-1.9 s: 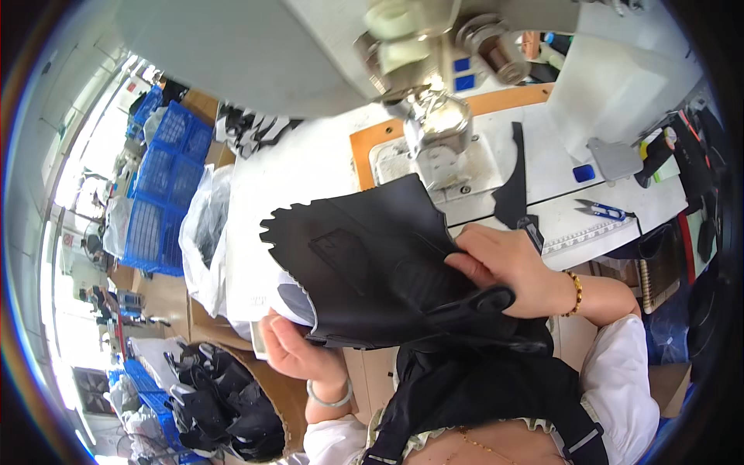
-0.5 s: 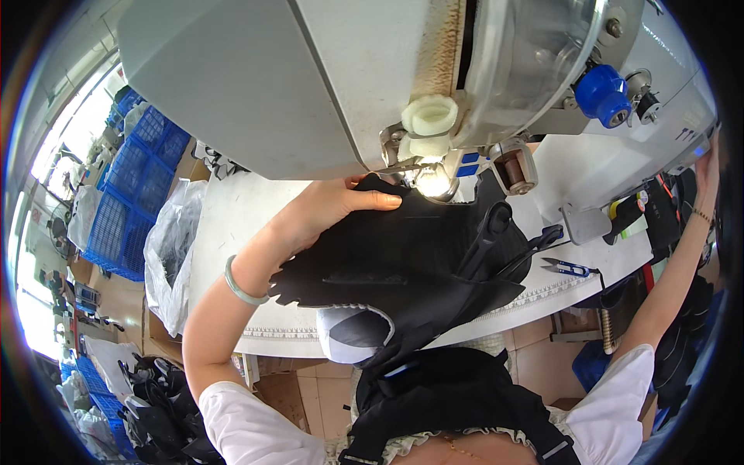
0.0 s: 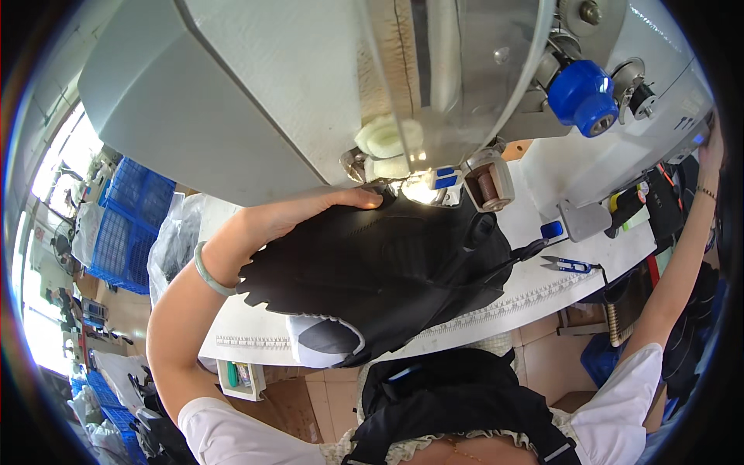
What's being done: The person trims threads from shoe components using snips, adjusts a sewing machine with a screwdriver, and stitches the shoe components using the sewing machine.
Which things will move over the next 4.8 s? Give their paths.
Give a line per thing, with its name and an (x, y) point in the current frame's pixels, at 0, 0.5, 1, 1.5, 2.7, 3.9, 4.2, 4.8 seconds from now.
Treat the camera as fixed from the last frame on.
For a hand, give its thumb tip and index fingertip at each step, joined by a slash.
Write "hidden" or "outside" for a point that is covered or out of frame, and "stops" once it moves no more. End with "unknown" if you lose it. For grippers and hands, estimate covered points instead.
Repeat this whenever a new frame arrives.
left hand: (373, 204)/(380, 202) (362, 179)/(370, 173) (335, 148)/(370, 144) (350, 171)/(371, 146) (343, 181)/(363, 173) (302, 152)/(311, 149) (184, 286)/(177, 270) (429, 294)/(415, 292)

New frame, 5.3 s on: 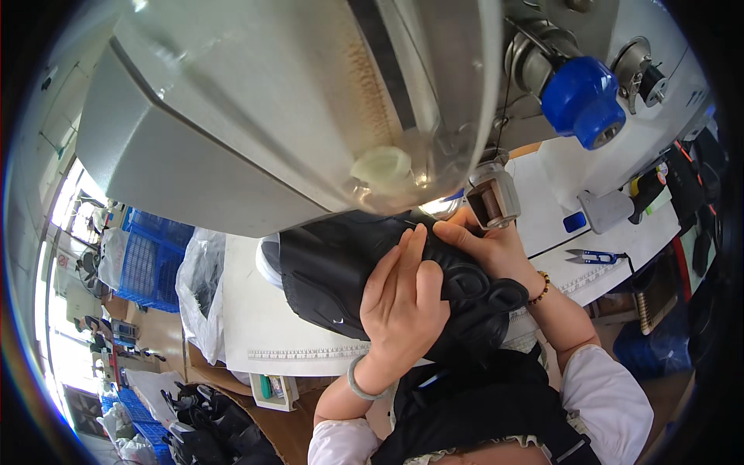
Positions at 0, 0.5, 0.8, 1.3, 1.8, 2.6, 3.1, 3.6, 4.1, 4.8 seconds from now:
black leather boot upper: (384, 285) (384, 286) (382, 285) (382, 287) (386, 283) (388, 276) (400, 275) stops
left hand: (413, 274)/(425, 279) (409, 273)/(420, 273) (407, 276)/(413, 272) (404, 273)/(409, 264) (394, 273)/(394, 263) (382, 253)/(387, 245) (405, 292)/(392, 269) (386, 303)/(393, 262) (403, 312)/(423, 290) (403, 282)/(412, 244)
right hand: (441, 228)/(439, 239) (440, 227)/(437, 241) (436, 228)/(432, 240) (435, 227)/(427, 239) (429, 226)/(421, 238) (423, 229)/(416, 239) (425, 252)/(446, 263) (430, 243)/(436, 266) (435, 242)/(435, 264) (435, 241)/(427, 260)

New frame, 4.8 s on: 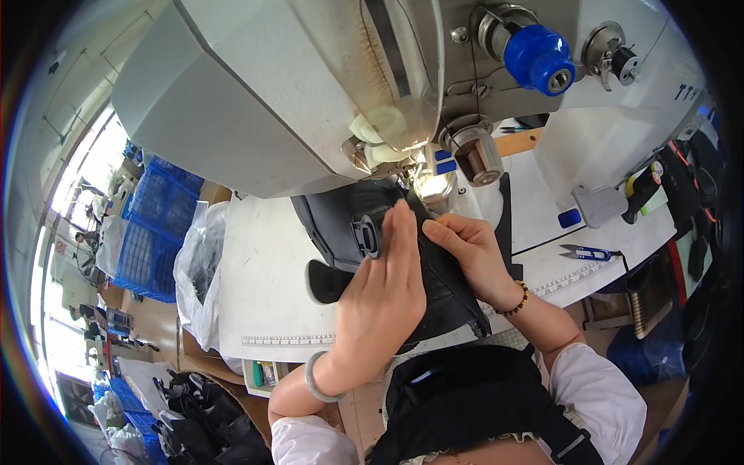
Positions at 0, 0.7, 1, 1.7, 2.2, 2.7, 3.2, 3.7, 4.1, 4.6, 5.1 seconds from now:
black leather boot upper: (393, 258) (391, 260) (391, 260) (393, 260) (394, 257) (391, 251) (394, 250) (392, 249) (388, 245) (388, 243) (387, 238)
left hand: (398, 260)/(408, 222) (390, 258)/(406, 204) (386, 256)/(400, 207) (385, 250)/(406, 207) (383, 241)/(405, 204) (384, 239)/(409, 213) (379, 233)/(410, 218) (371, 232)/(407, 211) (367, 225)/(405, 209) (374, 245)/(410, 209) (377, 249)/(421, 220)

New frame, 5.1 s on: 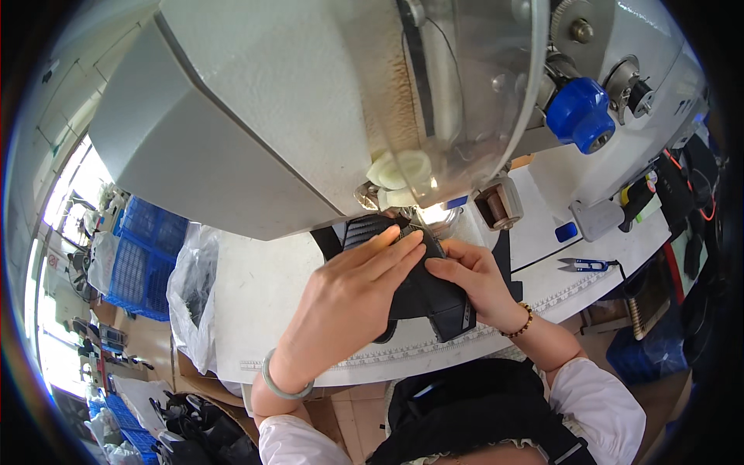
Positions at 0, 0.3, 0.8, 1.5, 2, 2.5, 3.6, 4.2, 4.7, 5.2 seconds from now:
black leather boot upper: (391, 267) (390, 266) (389, 265) (388, 262) (389, 260) (383, 260) (379, 257) (377, 260) (373, 260) (368, 260)
left hand: (381, 279)/(425, 248) (370, 278)/(415, 246) (372, 271)/(415, 241) (386, 272)/(417, 242) (385, 266)/(418, 236) (385, 264)/(416, 239) (386, 296)/(415, 255) (408, 286)/(422, 248) (415, 278)/(422, 248) (416, 274)/(419, 243)
right hand: (429, 257)/(423, 266) (425, 266)/(418, 267) (423, 256)/(419, 264) (430, 253)/(428, 262) (435, 258)/(427, 264) (435, 258)/(422, 268) (433, 275)/(426, 278) (437, 275)/(432, 284) (441, 251)/(440, 270) (441, 249)/(433, 262)

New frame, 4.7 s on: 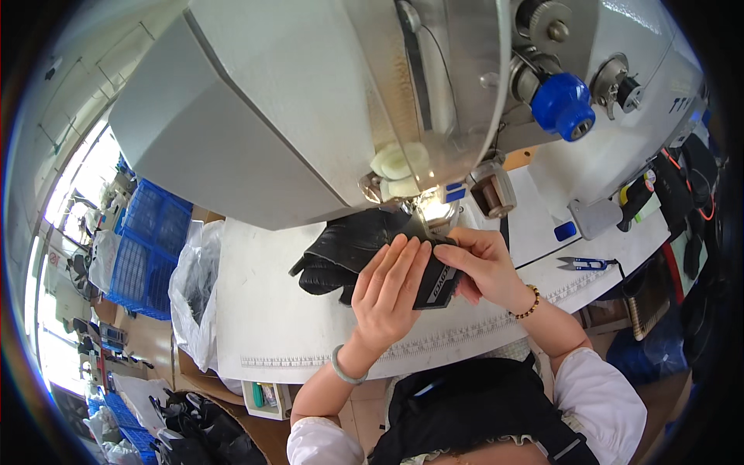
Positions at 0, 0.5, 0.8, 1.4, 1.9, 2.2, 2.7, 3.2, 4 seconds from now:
black leather boot upper: (374, 256) (370, 255) (372, 254) (375, 246) (377, 243) (376, 243) (374, 239) (376, 237) (382, 229)
left hand: (415, 273)/(422, 244) (417, 270)/(419, 239) (422, 268)/(418, 235) (403, 260)/(412, 233) (415, 253)/(427, 239) (416, 250)/(428, 237) (409, 244)/(423, 234) (413, 240)/(417, 234) (408, 243)/(414, 226)
right hand: (441, 247)/(440, 266) (441, 245)/(434, 258) (441, 252)/(430, 253) (454, 211)/(451, 230) (424, 189)/(418, 188) (424, 186)/(415, 174) (423, 194)/(417, 181) (429, 185)/(433, 170) (445, 173)/(445, 180)

